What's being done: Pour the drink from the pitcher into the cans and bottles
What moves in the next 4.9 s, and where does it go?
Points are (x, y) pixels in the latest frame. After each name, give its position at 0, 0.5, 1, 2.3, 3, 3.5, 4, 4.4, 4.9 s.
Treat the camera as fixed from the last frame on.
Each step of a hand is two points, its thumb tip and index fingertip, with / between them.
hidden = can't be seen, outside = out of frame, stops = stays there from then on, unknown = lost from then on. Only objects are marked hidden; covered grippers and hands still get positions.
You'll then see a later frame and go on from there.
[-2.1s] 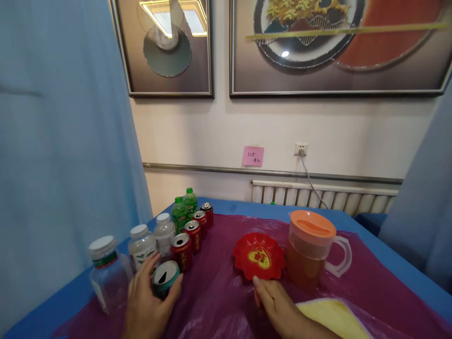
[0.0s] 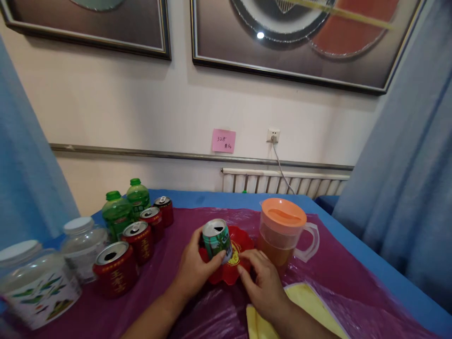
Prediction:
green soda can: (217, 241) (205, 236) (201, 235) (223, 240) (222, 233) (219, 234) (215, 238) (214, 239) (221, 245)
clear pitcher with orange lid: (279, 237) (279, 237) (279, 237) (279, 237) (279, 237) (279, 237) (275, 231) (273, 201) (269, 234)
red scalloped plastic bowl: (230, 256) (228, 254) (228, 245) (227, 257) (224, 266) stops
left hand: (222, 251)/(212, 227) (215, 242)/(201, 222) (213, 239)/(197, 220) (224, 246)/(213, 226) (222, 243)/(211, 225) (222, 245)/(211, 226) (221, 248)/(212, 226) (220, 250)/(213, 227) (220, 262)/(216, 234)
right hand: (240, 269)/(235, 261) (233, 284)/(232, 292) (235, 278)/(227, 276) (216, 296)/(224, 288) (317, 229)/(312, 228) (328, 214)/(312, 215) (305, 209)/(309, 226) (308, 175)/(308, 194) (290, 195)/(297, 212)

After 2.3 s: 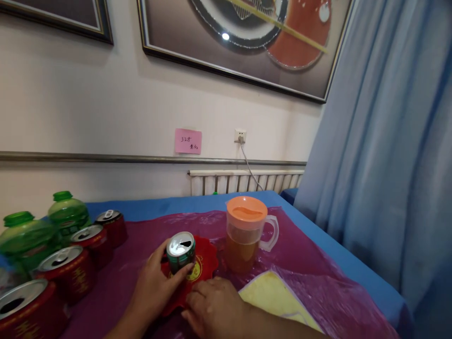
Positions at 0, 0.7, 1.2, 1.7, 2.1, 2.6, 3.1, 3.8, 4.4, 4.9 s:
green soda can: (182, 254) (179, 252) (179, 253) (179, 254) (178, 257) (184, 264) (184, 267) stops
clear pitcher with orange lid: (244, 235) (244, 235) (244, 235) (242, 233) (236, 203) (234, 237) (235, 241) (233, 250) (234, 254) (235, 254)
red scalloped plastic bowl: (192, 271) (188, 285) stops
left hand: (188, 260)/(176, 239) (187, 257)/(173, 239) (187, 259)/(174, 240) (185, 263)/(175, 240) (184, 266)/(176, 241) (185, 279)/(179, 249) (187, 286)/(180, 253) (187, 289)/(181, 254) (187, 290)/(183, 257) (187, 292)/(185, 258)
right hand: (179, 319)/(190, 307) (282, 223)/(278, 223) (287, 209)/(276, 211) (267, 207)/(272, 222) (266, 176)/(268, 193) (251, 196)/(260, 212) (245, 203)/(257, 216) (239, 210)/(250, 221) (237, 213)/(250, 224) (235, 215)/(249, 226)

